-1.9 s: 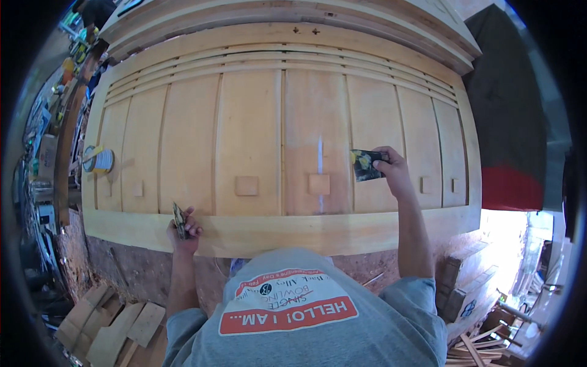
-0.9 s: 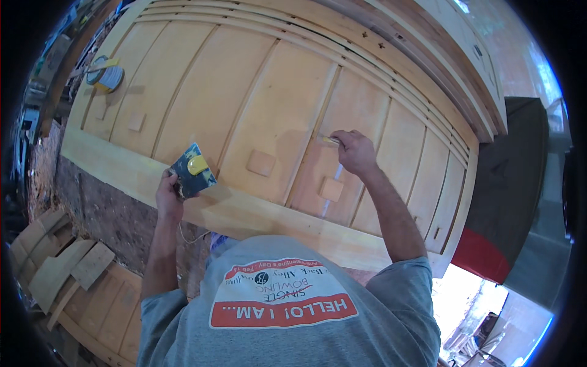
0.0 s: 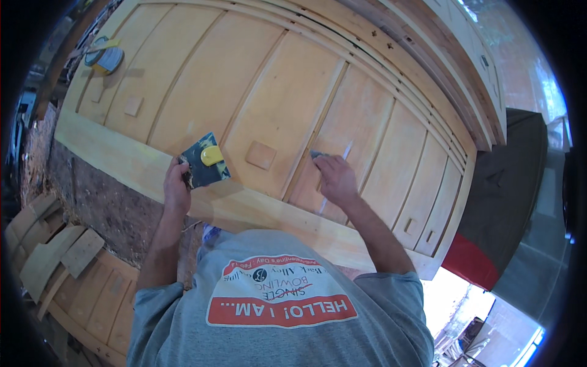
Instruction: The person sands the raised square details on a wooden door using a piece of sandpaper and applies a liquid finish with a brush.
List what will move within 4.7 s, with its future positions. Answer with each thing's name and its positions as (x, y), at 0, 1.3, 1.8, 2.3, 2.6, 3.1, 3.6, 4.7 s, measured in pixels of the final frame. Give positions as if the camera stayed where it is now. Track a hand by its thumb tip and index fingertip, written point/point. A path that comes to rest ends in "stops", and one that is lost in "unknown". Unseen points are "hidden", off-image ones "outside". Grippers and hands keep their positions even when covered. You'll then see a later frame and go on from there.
wide dark scraper blade with yellow putty blob: (205, 161) (214, 163) (216, 165) (217, 164) (217, 163) (219, 161) (224, 159) (227, 159)
small dark putty scraper: (317, 156) (342, 133) (334, 148) (322, 139) (320, 168) (343, 155) (365, 134) (327, 170)
left hand: (184, 164)/(191, 156) (193, 164)/(199, 155) (195, 166)/(201, 157) (196, 166)/(203, 157) (196, 164)/(204, 154) (198, 162)/(205, 154) (201, 160)/(208, 152) (204, 159)/(212, 151)
right hand: (326, 170)/(319, 160) (352, 142)/(345, 132) (341, 158)/(334, 150) (333, 148)/(326, 140) (332, 174)/(324, 166) (349, 167)/(344, 158) (369, 140)/(364, 131) (337, 175)/(330, 166)

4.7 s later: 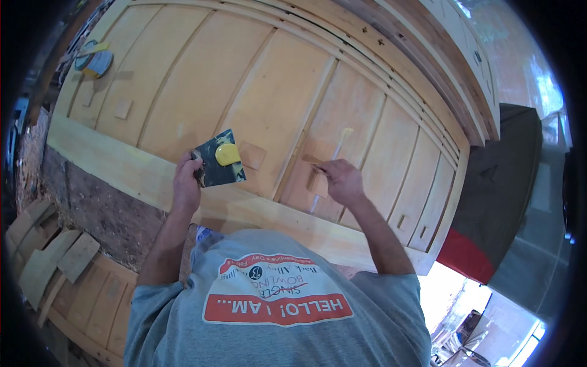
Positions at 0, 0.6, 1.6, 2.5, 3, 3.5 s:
small dark putty scraper: (318, 168) (349, 134) (375, 158) (369, 172) stops
right hand: (329, 172)/(322, 164) (354, 140)/(349, 133) (379, 157)/(379, 149) (374, 170)/(376, 165) stops

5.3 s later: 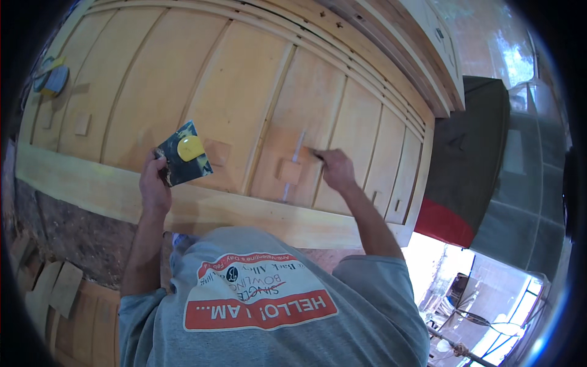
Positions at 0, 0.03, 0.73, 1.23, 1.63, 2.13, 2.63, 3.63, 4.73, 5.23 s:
small dark putty scraper: (317, 155) (317, 161) (325, 117) (296, 156) (322, 114) (291, 156) (324, 153) (283, 186) (281, 190) (302, 203)
right hand: (326, 160)/(319, 154) (325, 164)/(318, 158) (331, 121)/(324, 114) (302, 168)/(295, 157) (328, 120)/(321, 112) (303, 164)/(295, 156) (332, 156)/(328, 145) (290, 198)/(287, 184) (290, 201)/(285, 190) (308, 208)/(304, 199)

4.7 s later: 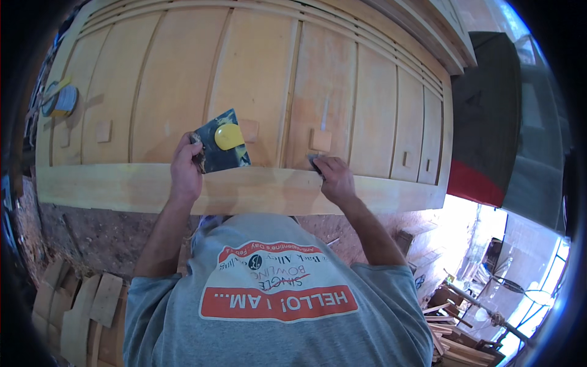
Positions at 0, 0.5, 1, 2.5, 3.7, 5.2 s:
wide dark scraper blade with yellow putty blob: (220, 143) (217, 141) (217, 141) (201, 137) (198, 134) (204, 134)
small dark putty scraper: (315, 162) (336, 172) (282, 189) (331, 137) (337, 153) (329, 140)
left hand: (196, 144)/(203, 136) (192, 141)/(199, 134) (192, 141)/(199, 133) (181, 134)/(185, 131) (178, 131)/(183, 125) (183, 131)/(190, 125)
right hand: (325, 172)/(318, 162) (343, 176)/(338, 167) (298, 194)/(296, 184) (325, 144)/(330, 143) (345, 151)/(348, 150) (325, 149)/(329, 144)

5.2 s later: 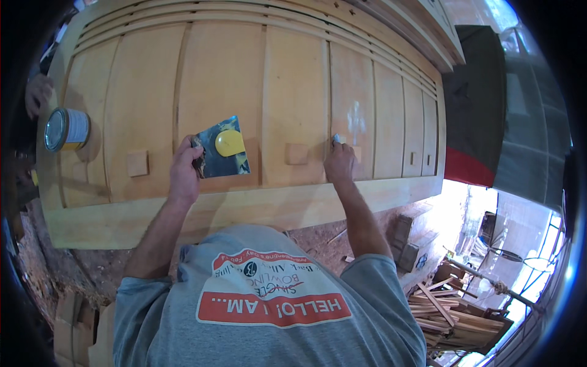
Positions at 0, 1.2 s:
small dark putty scraper: (338, 140) (348, 149)
right hand: (335, 150)/(337, 145) (357, 143)/(358, 142)

